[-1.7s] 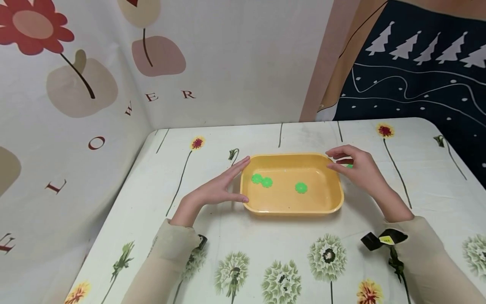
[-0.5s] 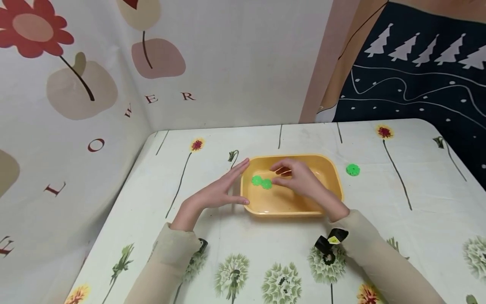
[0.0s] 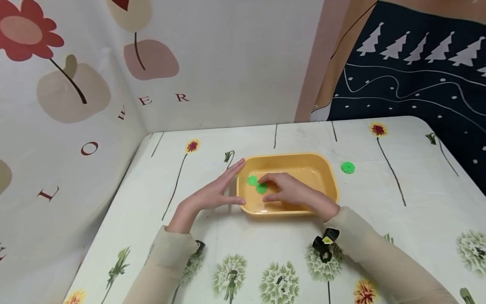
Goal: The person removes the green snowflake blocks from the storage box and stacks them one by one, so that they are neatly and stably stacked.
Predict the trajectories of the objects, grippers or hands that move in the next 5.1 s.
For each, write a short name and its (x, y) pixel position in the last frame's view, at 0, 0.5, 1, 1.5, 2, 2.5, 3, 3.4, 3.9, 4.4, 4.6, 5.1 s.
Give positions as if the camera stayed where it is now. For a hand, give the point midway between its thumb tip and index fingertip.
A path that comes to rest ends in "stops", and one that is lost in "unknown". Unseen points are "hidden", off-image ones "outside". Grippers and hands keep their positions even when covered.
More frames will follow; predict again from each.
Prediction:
green snowflake block: (262, 188) (262, 201) (263, 206) (263, 207) (262, 207) (262, 208) (262, 206) (262, 204) (267, 195) (288, 174) (298, 169) (319, 160)
right hand: (254, 192) (256, 202) (257, 207) (258, 206) (257, 206) (255, 206) (255, 204) (256, 200) (262, 190) (285, 170) (295, 165) (317, 156)

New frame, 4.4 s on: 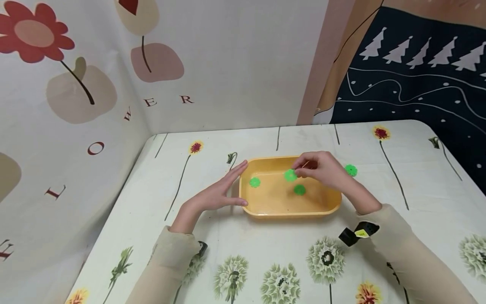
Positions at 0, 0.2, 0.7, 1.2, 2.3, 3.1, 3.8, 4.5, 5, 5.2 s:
green snowflake block: (291, 176) (301, 171) (322, 163) (338, 161) (352, 168) stops
right hand: (288, 172) (298, 167) (320, 159) (339, 156) (352, 164) (354, 165) (355, 162) (345, 157) (324, 154) (313, 154)

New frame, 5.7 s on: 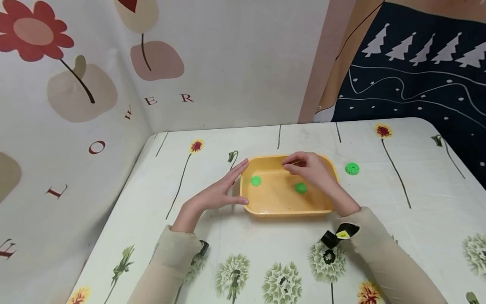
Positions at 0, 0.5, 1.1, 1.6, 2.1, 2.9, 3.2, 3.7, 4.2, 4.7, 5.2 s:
green snowflake block: (256, 181) (256, 181) (247, 196) (249, 204) (253, 207) (256, 206) (257, 206) (262, 201) (277, 182) (327, 156) (355, 158)
right hand: (278, 165) (253, 184) (245, 200) (244, 205) (246, 209) (251, 204) (252, 204) (255, 197) (272, 177) (324, 152) (353, 156)

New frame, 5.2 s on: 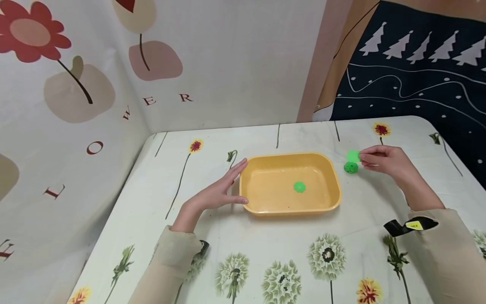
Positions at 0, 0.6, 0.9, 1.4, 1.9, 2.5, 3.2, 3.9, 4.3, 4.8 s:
green snowflake block: (354, 156) (353, 163) (353, 164) stops
right hand: (351, 154) (354, 161) (353, 162) (353, 162) (356, 159) (354, 155) (340, 153) (308, 168) (290, 180) (285, 190)

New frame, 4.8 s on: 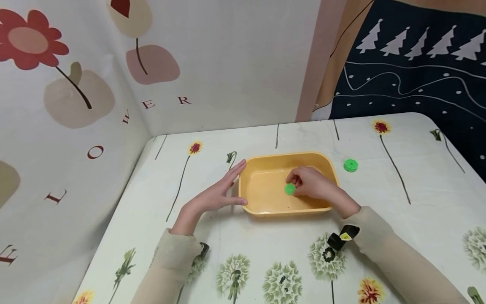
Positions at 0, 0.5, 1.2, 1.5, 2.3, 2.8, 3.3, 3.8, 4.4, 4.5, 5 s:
green snowflake block: (290, 189) (288, 191) (284, 191) (285, 182) (343, 155) (352, 157) (351, 161) stops
right hand: (284, 190) (283, 191) (281, 188) (282, 178) (342, 149) (351, 151) (350, 156) (351, 157) (345, 159) (343, 161) (343, 164)

